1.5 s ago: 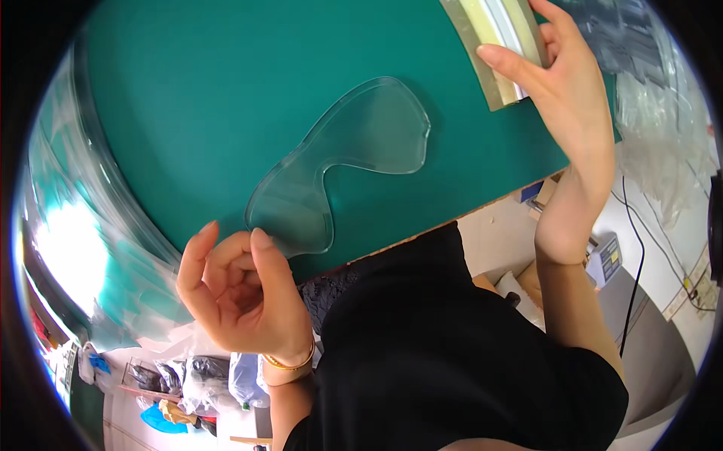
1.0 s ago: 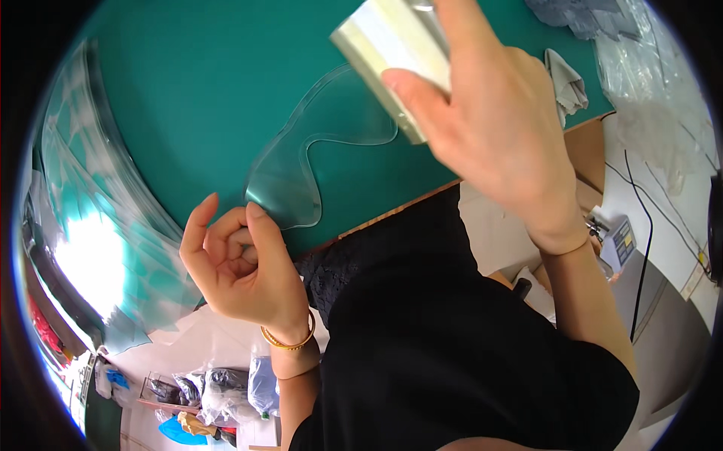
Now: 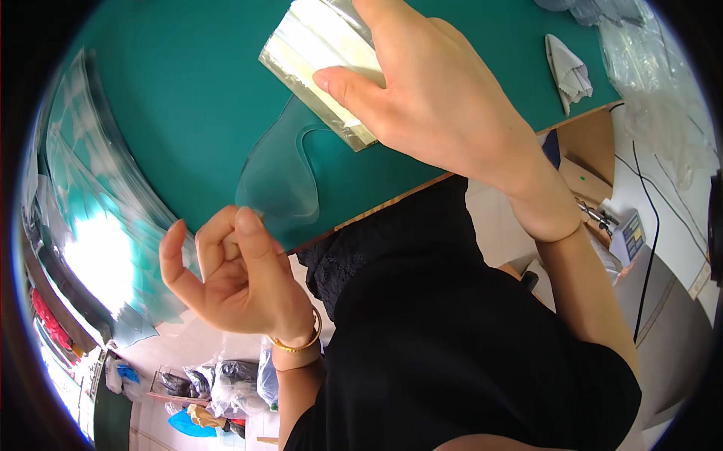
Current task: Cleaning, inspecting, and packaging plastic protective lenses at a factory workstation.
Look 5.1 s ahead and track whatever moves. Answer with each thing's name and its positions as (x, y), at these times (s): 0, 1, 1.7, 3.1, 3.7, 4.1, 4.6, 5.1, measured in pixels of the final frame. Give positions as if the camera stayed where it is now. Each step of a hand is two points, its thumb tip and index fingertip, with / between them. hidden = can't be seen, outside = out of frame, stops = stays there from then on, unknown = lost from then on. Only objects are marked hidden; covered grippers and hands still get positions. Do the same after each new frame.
yellow and white striped squeegee card: (325, 65) (260, 119) (244, 125) outside outside stops
white wiping cloth: (568, 73) (568, 73) (568, 73) hidden (533, 62) (266, 140) (265, 187) (323, 77)
clear goggle lens: hidden hidden hidden (399, 35) (297, 102) (328, 118) stops
thin lens-shaped clear film: (279, 158) (266, 190) (282, 186) hidden hidden hidden hidden hidden
left hand: (244, 208)/(179, 214) (256, 194)/(198, 185) (226, 251)/(195, 235) unknown
right hand: (344, 81)/(369, 36) (280, 138)/(294, 95) (263, 154)/(254, 82) (513, 3)/outside (533, 45)/(527, 27) (301, 146)/(279, 144) (296, 171)/(279, 170) (349, 82)/(349, 70)

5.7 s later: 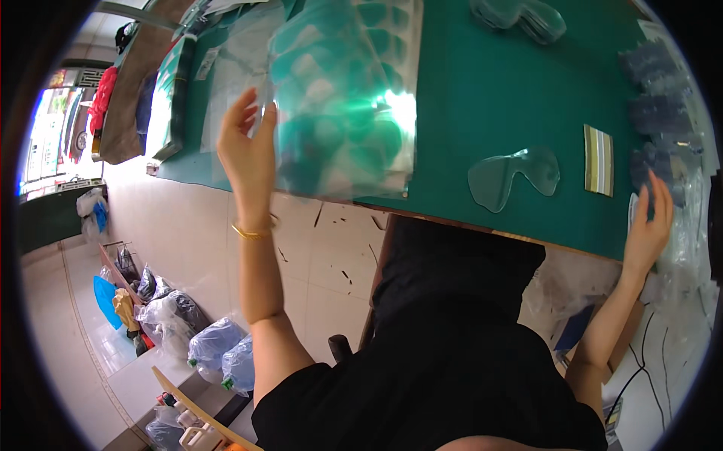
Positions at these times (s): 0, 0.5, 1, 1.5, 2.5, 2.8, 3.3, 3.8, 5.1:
thin lens-shaped clear film: hidden (307, 80) (336, 74) (412, 98) (514, 178) (513, 179) (512, 177) (513, 177) (519, 168)
clear plastic backing sheet: (328, 113) (322, 119) (338, 126) (343, 103) stops
left hand: (282, 109)/(264, 92) (284, 77)/(285, 69) (296, 80)/(305, 69) (349, 88)/(368, 70) (473, 196)/(468, 170) (472, 193)/(464, 164) (471, 192)/(461, 162) (470, 195)/(460, 164) (466, 188)/(454, 159)
right hand: (645, 184)/(647, 168) (293, 67)/(297, 57) (311, 46)/(313, 39) (482, 92)/(492, 86) (565, 183)/(564, 193) (563, 185)/(562, 196) (559, 182)/(558, 193) (558, 182)/(557, 193) (600, 161)/(618, 147)

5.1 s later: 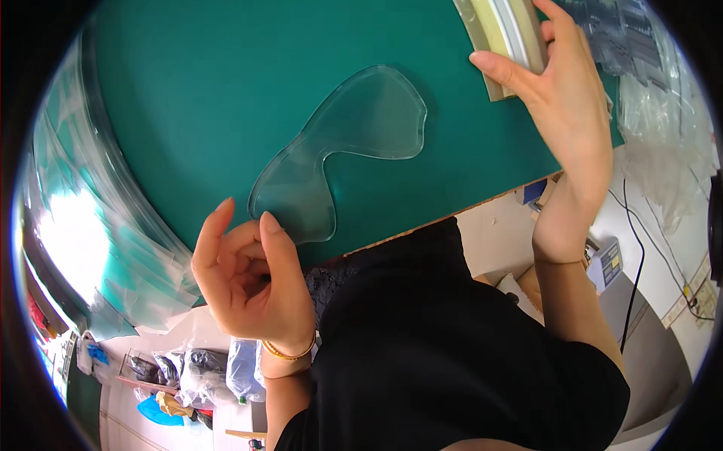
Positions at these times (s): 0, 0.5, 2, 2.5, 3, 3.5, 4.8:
yellow and white striped squeegee card: (506, 39) (429, 62) (423, 57) (280, 124) (260, 161) (252, 188) (510, 42)
thin lens-shaped clear film: (323, 142) (317, 144) (313, 151) (288, 212) (286, 227) (330, 103) hidden
left hand: (267, 219)/(221, 202) (262, 211)/(218, 194) (259, 220)/(201, 200) (269, 225)/(201, 199) (283, 245)/(217, 211) (247, 265)/(214, 245) unknown
right hand: (502, 35)/(535, 2) (423, 81)/(464, 15) (421, 44)/outside (309, 140)/(313, 63) (292, 189)/(272, 118) (279, 203)/(257, 132) unknown

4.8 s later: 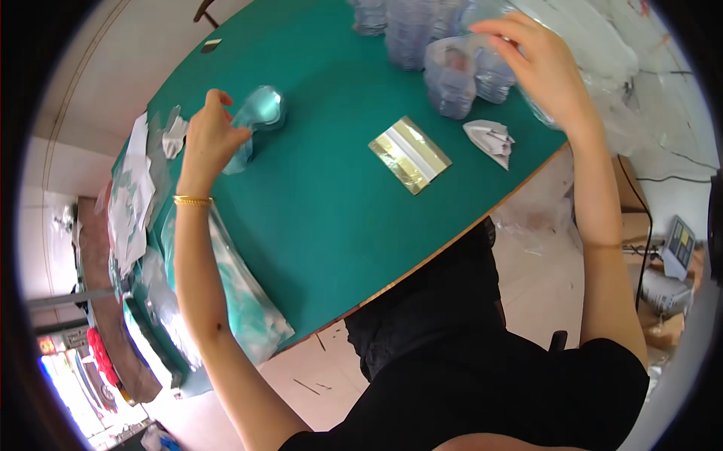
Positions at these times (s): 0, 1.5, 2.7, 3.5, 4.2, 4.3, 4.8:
white wiping cloth: (490, 141) (355, 235) (317, 273) (449, 202) (491, 147) stops
left hand: (242, 133)/(230, 105) (344, 290)/(304, 261) (344, 290)/(308, 263) (341, 287)/(305, 262) (178, 301)/(169, 299) (178, 287)/(167, 287) (174, 286)/(173, 280)
right hand: (483, 46)/(474, 31) (380, 234)/(361, 228) (338, 263)/(331, 261) (451, 187)/(452, 182) (287, 214)/(266, 222) (245, 260)/(230, 258) (215, 292)/(199, 266)

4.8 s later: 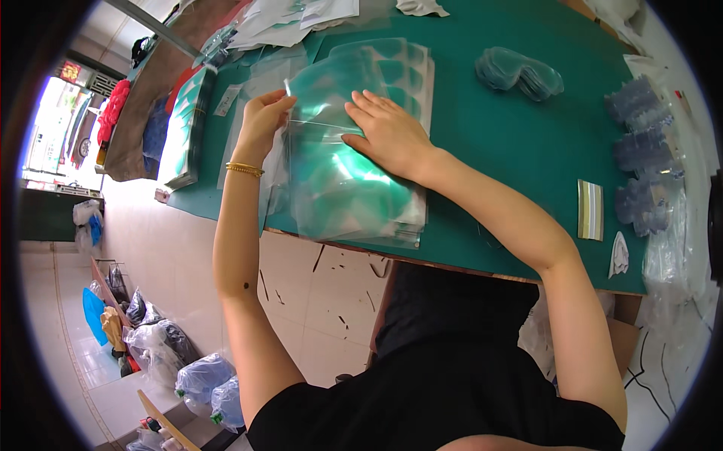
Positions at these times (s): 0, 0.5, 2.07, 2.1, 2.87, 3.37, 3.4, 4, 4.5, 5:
thin lens-shaped clear film: (328, 104) (336, 90) (541, 327) (541, 331) (519, 221) (518, 219) (518, 219) (512, 222) (516, 217) (510, 222)
left hand: (293, 98)/(289, 94) (301, 76)/(306, 73) (504, 324)/(501, 308) (504, 325)/(500, 309) (473, 236)/(470, 210) (470, 228)/(463, 198) (470, 228)/(463, 198) unknown
right hand: (346, 141)/(350, 106) (341, 96)/(341, 67) (591, 314)/(572, 280) (587, 315)/(571, 287) (560, 229)/(558, 238) (554, 221)/(552, 231) stops

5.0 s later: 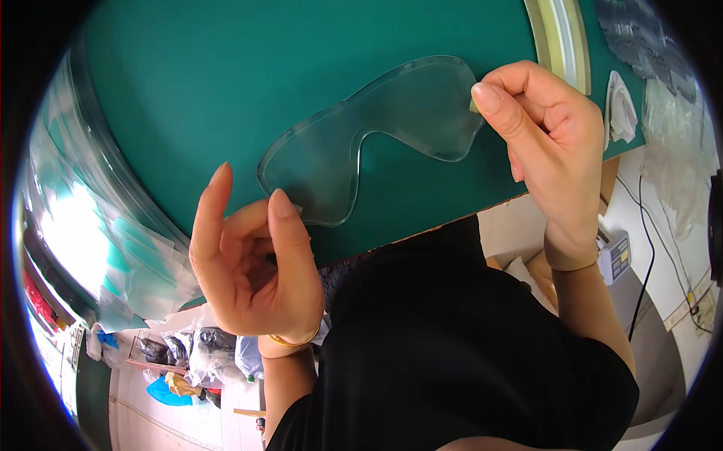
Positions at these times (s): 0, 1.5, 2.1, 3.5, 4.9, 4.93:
yellow and white striped squeegee card: (560, 39) (549, 72) (458, 66) (324, 80) (290, 122) (278, 134)
thin lens-shaped clear film: (364, 120) (353, 106) (346, 143) (307, 167) (315, 191) (315, 191)
left hand: (282, 200)/(217, 166) (278, 176)/(227, 146) (303, 193)/(171, 162) (309, 205)/(230, 155) (294, 219)/(262, 197) (290, 222)/(262, 201)

